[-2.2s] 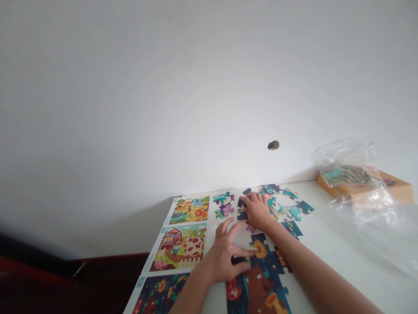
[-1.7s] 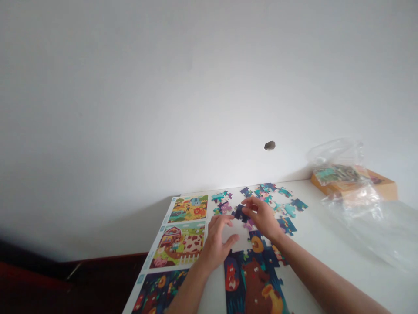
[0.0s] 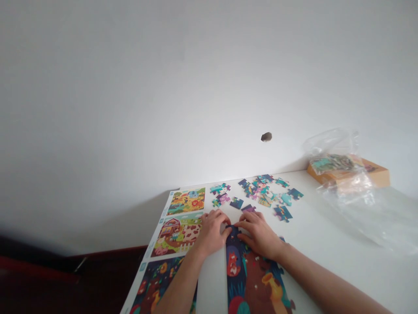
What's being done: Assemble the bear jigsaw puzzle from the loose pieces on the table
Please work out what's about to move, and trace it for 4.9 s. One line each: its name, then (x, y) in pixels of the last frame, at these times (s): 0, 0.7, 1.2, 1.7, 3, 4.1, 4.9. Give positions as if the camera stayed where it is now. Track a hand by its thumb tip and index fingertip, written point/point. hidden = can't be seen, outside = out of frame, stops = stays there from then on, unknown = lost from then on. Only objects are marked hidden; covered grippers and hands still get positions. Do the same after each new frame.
dark teal corner puzzle piece: (236, 203) (236, 203) (236, 203) (236, 203) (238, 211) (236, 214) (238, 217)
left hand: (229, 228)/(230, 226) (229, 229)/(231, 225) (232, 228)/(233, 220) (230, 223)/(231, 211) (233, 224)/(235, 214) stops
right hand: (239, 236)/(234, 228) (258, 225)/(240, 213) (248, 221)/(239, 214) (255, 212)/(249, 211) (254, 221)/(241, 209) (253, 220)/(239, 213) (244, 224)/(240, 214)

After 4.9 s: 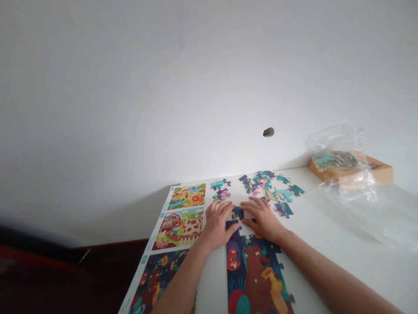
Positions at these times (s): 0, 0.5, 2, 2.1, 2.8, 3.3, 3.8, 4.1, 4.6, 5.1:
dark teal corner puzzle piece: (238, 213) (240, 211) (234, 205) stops
right hand: (244, 220)/(240, 209) (243, 218)/(243, 213) (262, 200)/(258, 195) (264, 199)/(259, 195) (275, 200)/(266, 191) (263, 200)/(257, 190) (263, 199)/(260, 192) (263, 199)/(258, 195) (270, 197)/(258, 196) (263, 200)/(259, 197)

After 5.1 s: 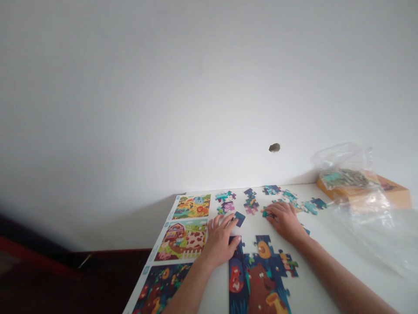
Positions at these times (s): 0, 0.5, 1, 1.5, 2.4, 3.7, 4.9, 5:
navy edge puzzle piece: (249, 192) (249, 192) (249, 192) (249, 192) (249, 192) (249, 192) (251, 227) (250, 233)
left hand: (237, 238)/(239, 222) (238, 238)/(239, 221) (237, 237)/(239, 222) (237, 237)/(239, 222) (237, 236)/(240, 223) (233, 228)/(231, 214) (239, 234)/(241, 216) (242, 239)/(247, 221)
right hand: (268, 216)/(265, 212) (269, 214)/(265, 212) (270, 212)/(267, 213) (270, 216)/(266, 217) (261, 230)/(255, 211) (263, 202)/(257, 199) (255, 220)/(254, 222) (254, 227)/(255, 229)

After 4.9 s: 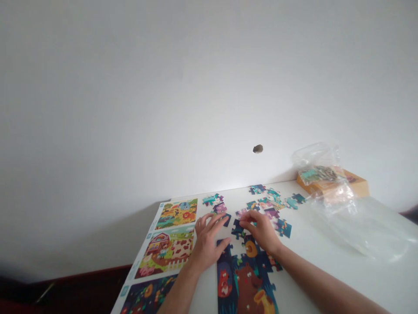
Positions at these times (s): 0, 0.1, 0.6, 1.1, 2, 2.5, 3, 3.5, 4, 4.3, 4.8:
navy edge puzzle piece: (238, 229) (238, 235) (237, 237) (237, 241) (237, 243) (238, 244) (238, 244) (238, 243) (230, 240) (229, 239) (225, 233)
partly assembled bear puzzle: (246, 285) (246, 285) (246, 285) (246, 285) (246, 285) (246, 285) (246, 285) (246, 284) (236, 283) (234, 281) (229, 275)
left hand: (227, 237)/(228, 219) (230, 242)/(235, 223) (230, 240)/(234, 226) (231, 243)/(233, 236) (230, 253)/(235, 238) (227, 252)/(234, 255) (229, 253)/(234, 256) (245, 298)/(251, 250) (232, 290)/(239, 249) (230, 288)/(240, 246) (228, 284)/(240, 245)
right hand: (243, 221)/(242, 223) (242, 228)/(242, 230) (242, 233)/(238, 231) (241, 237)/(238, 239) (240, 240)/(238, 241) (258, 238)/(243, 236) (256, 245)/(241, 242) (259, 238)/(248, 237) (271, 239)/(261, 242) stops

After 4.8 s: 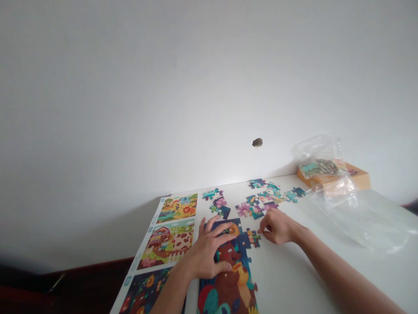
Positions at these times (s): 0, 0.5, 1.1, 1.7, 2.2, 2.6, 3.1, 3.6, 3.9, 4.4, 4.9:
teal and magenta puzzle piece: (256, 211) (256, 211) (256, 211) (256, 211) (256, 211) (256, 211) (253, 214) (254, 218) (252, 217) (245, 225) (247, 218)
left hand: (227, 275)/(238, 238) (233, 276)/(239, 246) (232, 268)/(237, 249) (236, 260)/(237, 249) (237, 257)/(236, 248) (235, 245)/(233, 227) stops
right hand: (268, 233)/(258, 236) (267, 223)/(261, 226) (263, 214)/(260, 215) (263, 215)/(263, 220) (262, 217)/(262, 222) (257, 212)/(261, 207) (256, 218)/(261, 212) (256, 222)/(258, 215) (254, 217)/(254, 212) (247, 223)/(246, 219) (252, 213)/(248, 209)

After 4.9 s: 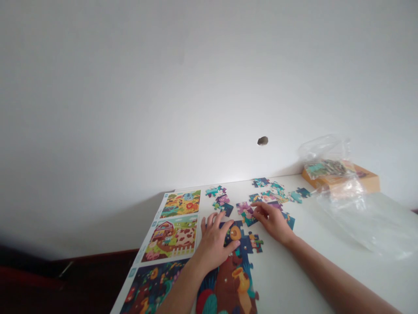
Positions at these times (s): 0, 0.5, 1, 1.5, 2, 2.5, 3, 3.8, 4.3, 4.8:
teal and magenta puzzle piece: (250, 216) (253, 222) (252, 220) (249, 225) (249, 224) (259, 212) stops
right hand: (255, 211)/(252, 207) (254, 216)/(246, 210) (253, 226)/(250, 215) (257, 231)/(247, 225) (257, 228)/(250, 223) (258, 216)/(256, 212) (253, 219)/(255, 215) (263, 207)/(266, 198) (268, 202)/(268, 196) (270, 203)/(267, 203)

